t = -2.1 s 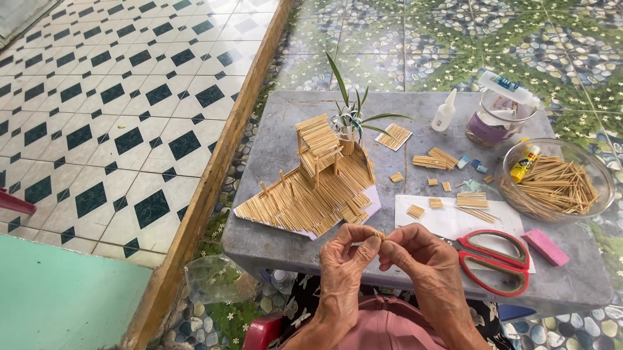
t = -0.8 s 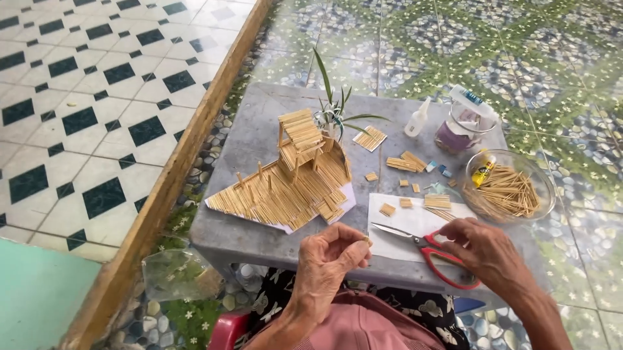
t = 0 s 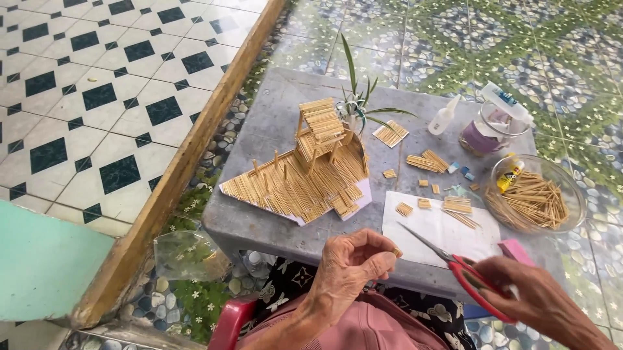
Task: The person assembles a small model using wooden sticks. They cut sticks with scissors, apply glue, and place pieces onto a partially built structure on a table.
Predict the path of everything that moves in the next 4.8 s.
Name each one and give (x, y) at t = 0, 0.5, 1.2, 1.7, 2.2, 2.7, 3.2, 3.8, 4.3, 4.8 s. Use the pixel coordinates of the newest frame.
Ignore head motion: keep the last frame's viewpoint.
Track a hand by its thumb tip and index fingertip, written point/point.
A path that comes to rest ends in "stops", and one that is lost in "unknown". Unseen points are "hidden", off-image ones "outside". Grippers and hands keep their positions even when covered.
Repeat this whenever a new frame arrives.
red-handled scissors: (461, 269) (468, 289) (465, 293) (467, 294) (480, 296) (461, 251) (471, 261) stops
pink sanding block: (517, 252) (517, 252) (517, 252) (517, 252) (517, 252) (517, 252) (523, 255) (446, 237) (447, 242) (434, 249)
small bunch of short wooden sticks: (396, 252) hidden hidden hidden hidden (380, 235) (401, 253) (401, 260) stops
left hand: (397, 259)/(397, 256) (408, 274)/(411, 269) (408, 277)/(409, 276) (400, 279)/(410, 277) (410, 280)/(404, 279) (382, 237)/(380, 237) (404, 262)/(401, 257) (401, 268)/(399, 265) (405, 268)/(406, 268) (404, 270)/(400, 263)
right hand: (478, 293)/(472, 284) (445, 324)/(483, 276) (434, 326)/(463, 286) (432, 340)/(460, 286) (433, 331)/(462, 294) (429, 269)/(430, 248) (508, 258)/(515, 242) (448, 254)/(445, 234) (449, 259)/(444, 234) (439, 266)/(433, 244)

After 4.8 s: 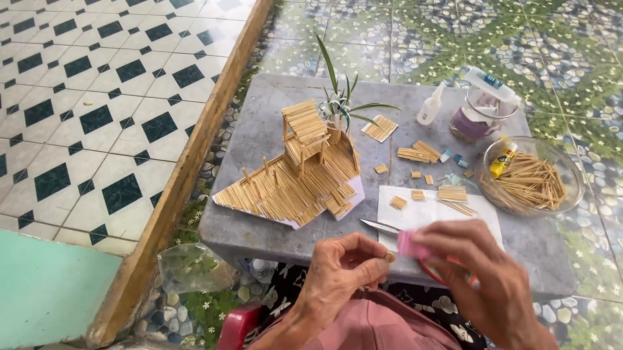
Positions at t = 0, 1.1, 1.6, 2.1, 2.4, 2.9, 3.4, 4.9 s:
red-handled scissors: (421, 255) (421, 255) (421, 255) (421, 255) (421, 255) (421, 255) (430, 252) (425, 294)
pink sanding block: (415, 244) (417, 245) (493, 229) (500, 236) stops
small bunch of short wooden sticks: (390, 257) (392, 262) (383, 251) (375, 241) (370, 238) (380, 248) (389, 259) hidden
left hand: (392, 267)/(388, 259) (390, 268)/(392, 264) (383, 254)/(382, 253) (378, 248)/(372, 245) (373, 246)/(368, 240) (384, 275)/(374, 274) (390, 265)/(390, 264) (392, 274)/(394, 268)
right hand: (426, 260)/(418, 238) (427, 258)/(412, 236) (491, 238)/(495, 227) (380, 254)/(378, 250) (373, 246)/(370, 252) (380, 272)/(397, 272) (443, 270)/(448, 242) (415, 319)/(433, 285)

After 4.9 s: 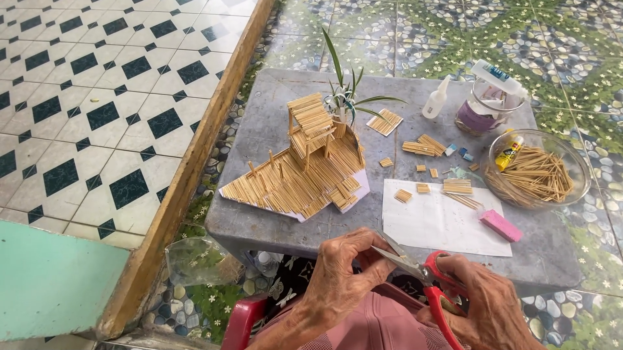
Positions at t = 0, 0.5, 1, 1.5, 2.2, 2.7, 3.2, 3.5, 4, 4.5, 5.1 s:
red-handled scissors: (429, 277) (431, 278) (442, 243) stops
pink sanding block: (500, 226) (500, 226) (500, 226) (507, 225) (455, 218) (440, 211) (423, 219) (411, 231) (414, 227) (439, 196) (469, 222)
small bunch of short wooden sticks: hidden (395, 252) (391, 245) (398, 251) (405, 244) (399, 240) (396, 236) (394, 235) (390, 235) (358, 203) (298, 196)
left hand: (396, 261)/(398, 255) (396, 256)/(393, 257) (390, 252)/(392, 247) (400, 259)/(396, 254) (406, 248)/(404, 245) (399, 246)/(398, 242) (396, 243)/(395, 236) (401, 245)/(399, 237) (391, 235)/(394, 236) (355, 211)/(358, 204) (296, 200)/(296, 194)
right hand: (419, 307)/(437, 274) (419, 296)/(440, 289) (445, 258)/(446, 234) (502, 239)/(506, 218) (453, 233)/(447, 209) (442, 225)/(437, 203) (430, 237)/(424, 215) (424, 244)/(412, 224) (425, 239)/(416, 220) (445, 208)/(441, 191) (418, 226)/(406, 209)

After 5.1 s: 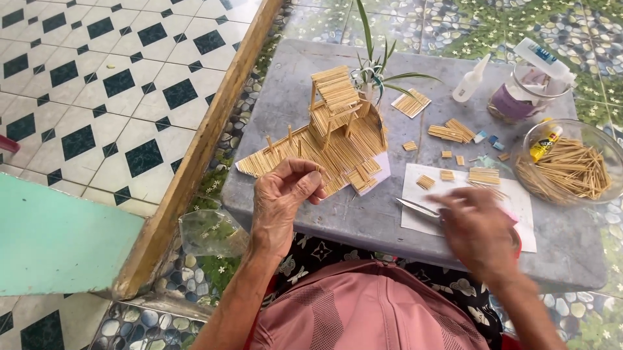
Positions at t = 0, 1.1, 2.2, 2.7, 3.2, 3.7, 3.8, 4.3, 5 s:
pink sanding block: (508, 217) (508, 217) (508, 217) (508, 217) (500, 214) (415, 236) (452, 212) (501, 212) (501, 212)
small bunch of short wooden sticks: (322, 174) (331, 179) (364, 198) (391, 224) (396, 230) (397, 234) (397, 235) (398, 239) (393, 195)
left hand: (319, 177)/(320, 171) (330, 179)/(331, 178) (365, 203)/(366, 204) (394, 227)/(390, 228) (395, 233)/(396, 230) (401, 239)/(399, 236) (399, 241)/(397, 238) (397, 243)/(397, 242) (356, 209)/(358, 200)
right hand: (441, 214)/(430, 196) (337, 212)/(341, 206) (368, 208)/(369, 214) (383, 243)/(389, 218) (498, 221)/(502, 212) (423, 251)/(412, 226) (452, 229)/(454, 208) (417, 241)/(412, 224) (397, 198)/(400, 196)

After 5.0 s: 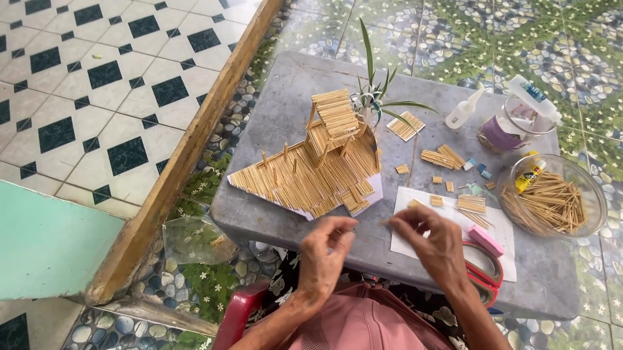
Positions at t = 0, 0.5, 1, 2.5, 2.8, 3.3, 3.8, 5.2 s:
small bunch of short wooden sticks: (386, 222) (375, 194) (372, 192) (408, 206) (394, 202) (371, 194) stops
left hand: (350, 235)/(352, 225) (298, 228)/(296, 216) (307, 231)/(310, 220) (312, 227)/(315, 217) stops
right hand: (390, 225)/(393, 223) (382, 191)/(383, 192) (379, 189)/(381, 191) (420, 203)/(420, 205) (399, 189)/(402, 191) (379, 189)/(382, 193) (378, 188)/(381, 191) (390, 196)/(385, 192)

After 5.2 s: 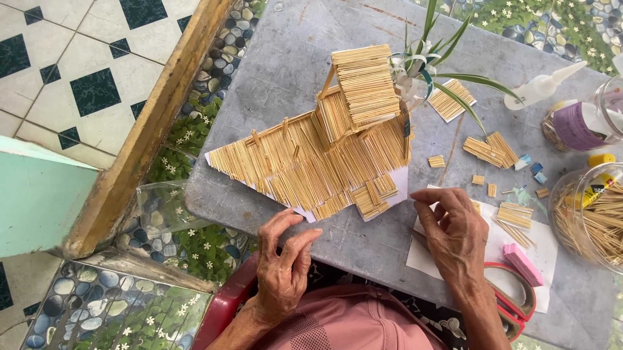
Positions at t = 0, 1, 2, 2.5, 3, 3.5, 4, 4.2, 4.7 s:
right hand: (419, 204)/(413, 199) (429, 204)/(426, 198) (411, 202)/(405, 190) (434, 216)/(405, 189) (422, 222)/(394, 198) (420, 223)/(394, 198) (421, 220)/(395, 198) (421, 219)/(396, 197) (416, 218)/(390, 199)

